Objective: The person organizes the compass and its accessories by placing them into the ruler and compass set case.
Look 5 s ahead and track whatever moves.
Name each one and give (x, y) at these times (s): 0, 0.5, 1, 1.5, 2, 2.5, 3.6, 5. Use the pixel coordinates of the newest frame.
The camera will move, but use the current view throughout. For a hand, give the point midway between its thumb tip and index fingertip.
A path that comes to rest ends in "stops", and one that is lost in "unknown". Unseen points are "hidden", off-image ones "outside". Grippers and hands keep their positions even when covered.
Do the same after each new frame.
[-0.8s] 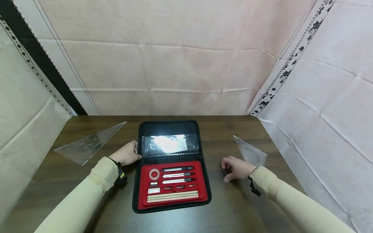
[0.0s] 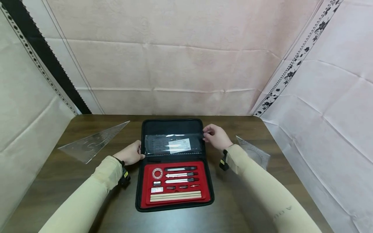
right hand: (202, 134) (188, 128) (188, 135) (189, 130) (187, 131) (186, 135) (188, 136) (256, 151)

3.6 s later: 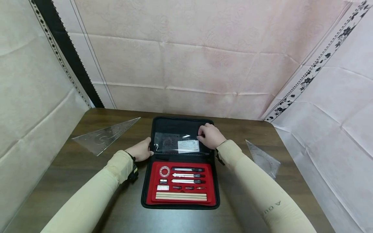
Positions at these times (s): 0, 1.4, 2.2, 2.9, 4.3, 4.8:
clear 45-degree set square: (265, 161) (264, 164) (259, 165) (253, 164) (206, 105) (203, 111)
right hand: (198, 137) (266, 157) (265, 167) (264, 158) (219, 98) (212, 102)

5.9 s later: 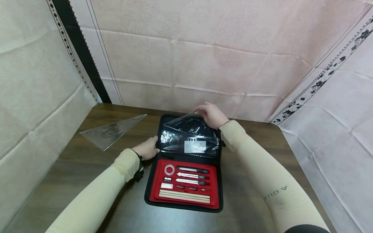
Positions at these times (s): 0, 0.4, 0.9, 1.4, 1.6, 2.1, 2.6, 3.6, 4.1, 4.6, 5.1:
clear 45-degree set square: (193, 128) (192, 133) (190, 135) (188, 141) (188, 141) (187, 142) (187, 142) (189, 145) (188, 143) (189, 146) (188, 147)
left hand: (157, 143) (158, 143) (159, 145) (159, 145) (159, 147) (163, 148) (163, 151) stops
right hand: (194, 113) (193, 116) (191, 120) (186, 127) (186, 128) (185, 129) (187, 126) (192, 129) (191, 126) (193, 130) (193, 132)

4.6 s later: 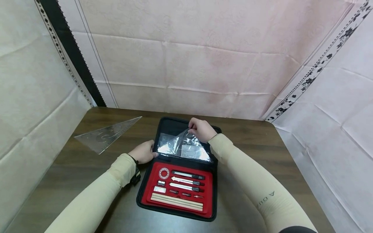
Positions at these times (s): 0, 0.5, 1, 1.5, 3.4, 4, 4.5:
long clear 30-60 set square: (105, 136) (105, 136) (105, 136) (105, 136) hidden (110, 139) (116, 140)
left hand: (155, 152) (155, 152) (154, 154) (151, 160) unknown
right hand: (188, 130) (188, 133) (186, 132) (188, 137) (214, 150) (211, 156) (211, 156)

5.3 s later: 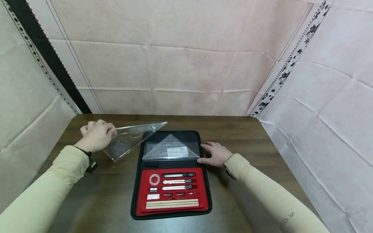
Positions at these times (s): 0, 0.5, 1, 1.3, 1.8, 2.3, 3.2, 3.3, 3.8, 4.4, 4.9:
long clear 30-60 set square: (128, 138) (155, 146) (160, 146) (161, 142) (161, 142) (166, 140) (179, 128) (179, 127) (187, 103) (188, 101) (177, 114)
left hand: (114, 131) (144, 135) (149, 133) (139, 124) (147, 139) (151, 141) (143, 158) (143, 158) (144, 155) stops
right hand: (198, 151) (184, 138) (187, 142) (191, 140) (190, 142) (186, 139) (194, 130) (194, 129) (195, 112) (195, 110) (187, 120)

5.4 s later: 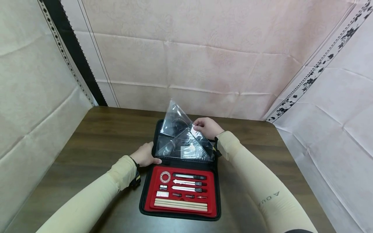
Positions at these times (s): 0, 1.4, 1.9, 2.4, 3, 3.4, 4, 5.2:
long clear 30-60 set square: (178, 127) (175, 139) (175, 139) (171, 139) (171, 139) (170, 142) (174, 142) (175, 143)
right hand: (192, 128) (202, 139) (198, 143) (171, 118) (165, 120) (167, 125) (179, 125) (198, 146)

